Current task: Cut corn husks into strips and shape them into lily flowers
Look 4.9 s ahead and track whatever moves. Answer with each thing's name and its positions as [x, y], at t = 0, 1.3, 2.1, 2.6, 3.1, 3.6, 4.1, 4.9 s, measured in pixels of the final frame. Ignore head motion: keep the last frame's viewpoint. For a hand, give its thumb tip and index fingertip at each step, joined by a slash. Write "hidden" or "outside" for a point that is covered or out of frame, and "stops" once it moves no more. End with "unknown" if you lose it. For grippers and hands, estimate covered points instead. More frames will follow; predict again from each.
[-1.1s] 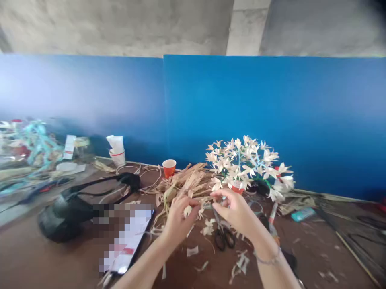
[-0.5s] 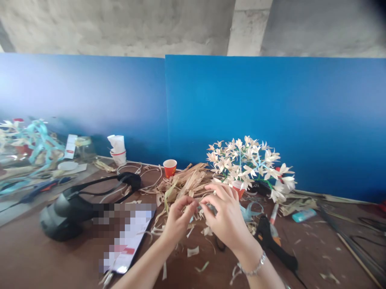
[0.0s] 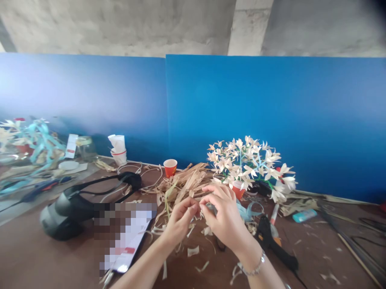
thin corn husk strip: [198, 206] [198, 207] [201, 221] [198, 230] [196, 227] [196, 222] stops
left hand: [197, 205]/[197, 213] [198, 206]/[198, 214] [199, 208]/[202, 208] [198, 211]/[204, 211] [196, 208]/[200, 213] [197, 207]/[199, 208] stops

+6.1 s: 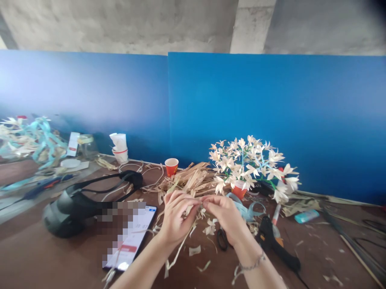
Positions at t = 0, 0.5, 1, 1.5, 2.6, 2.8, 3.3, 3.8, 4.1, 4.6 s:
thin corn husk strip: [189, 231] [199, 219] [201, 211] [201, 215] [197, 215] [198, 223] [212, 218] stops
left hand: [196, 205]/[200, 206] [197, 206]/[200, 209] [198, 205]/[200, 209] [198, 206]/[202, 207] [197, 204]/[199, 207] [200, 208]/[202, 210] [211, 220]/[212, 224] stops

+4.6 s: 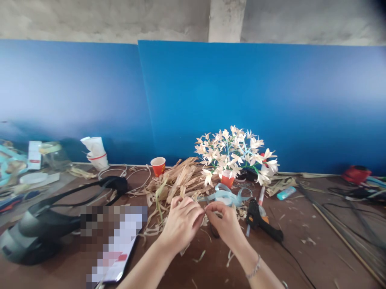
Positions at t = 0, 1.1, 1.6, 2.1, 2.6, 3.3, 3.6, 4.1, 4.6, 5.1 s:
left hand: [203, 213]/[205, 215] [202, 213]/[204, 215] [201, 210]/[204, 213] [202, 213]/[205, 216] [202, 213]/[205, 216] [202, 215]/[206, 217] [203, 215]/[205, 215] [203, 214]/[204, 218] [202, 217]/[204, 219] [198, 219]/[201, 218]

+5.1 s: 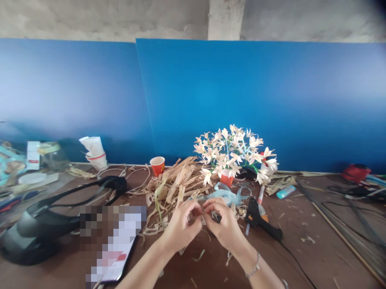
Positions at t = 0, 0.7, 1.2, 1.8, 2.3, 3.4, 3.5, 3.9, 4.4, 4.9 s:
thin corn husk strip: [203, 216] [204, 211] [203, 207] stops
left hand: [197, 218]/[200, 217] [200, 213]/[201, 217] [201, 211]/[202, 212] [200, 211]/[200, 214] [201, 206]/[201, 216] stops
right hand: [207, 214]/[206, 217] [210, 213]/[202, 205] [208, 208]/[204, 211] [211, 207]/[207, 212] [212, 206]/[207, 208] [212, 207]/[208, 211] stops

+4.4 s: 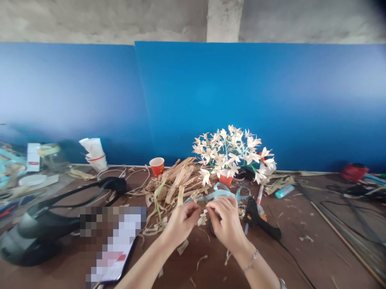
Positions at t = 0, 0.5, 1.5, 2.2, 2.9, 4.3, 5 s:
thin corn husk strip: [203, 206] [205, 207] [200, 208] [205, 211] [204, 222] [201, 209] [203, 202]
black hot glue gun: [258, 220] [258, 220] [258, 220] [258, 220] [258, 220] [253, 215] [221, 222]
right hand: [211, 207]/[207, 212] [212, 207]/[208, 212] [205, 209]/[200, 206] [211, 207]/[208, 213] [206, 207]/[207, 216] [265, 229]/[263, 211] [217, 222]/[218, 225]

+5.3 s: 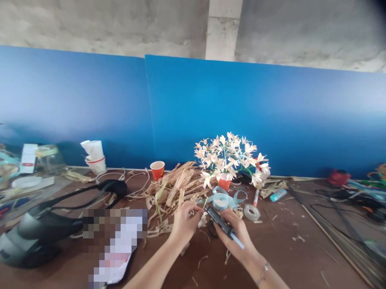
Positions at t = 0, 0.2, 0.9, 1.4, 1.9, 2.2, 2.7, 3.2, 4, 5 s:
thin corn husk strip: [204, 206] [204, 206] [204, 206] [205, 206] [205, 207] [205, 207] [205, 208] [205, 208] [205, 213] [197, 200]
black hot glue gun: [222, 222] [221, 222] [222, 223] [227, 219] [224, 224] [224, 224] [224, 224] [224, 224] [229, 224] [258, 224]
left hand: [200, 211]/[202, 215] [201, 210]/[202, 215] [201, 210]/[202, 215] [201, 211]/[203, 214] [202, 211]/[203, 215] [202, 211]/[203, 215] [202, 211]/[204, 215] [202, 211]/[204, 215] [203, 214]/[205, 219] [197, 204]/[198, 210]
right hand: [218, 224]/[217, 226] [219, 224]/[218, 227] [220, 225]/[219, 227] [221, 220]/[220, 224] [221, 225]/[220, 228] [221, 226]/[219, 227] [221, 227]/[221, 228] [222, 227]/[220, 228] [222, 228]/[221, 228] [207, 217]/[201, 216]

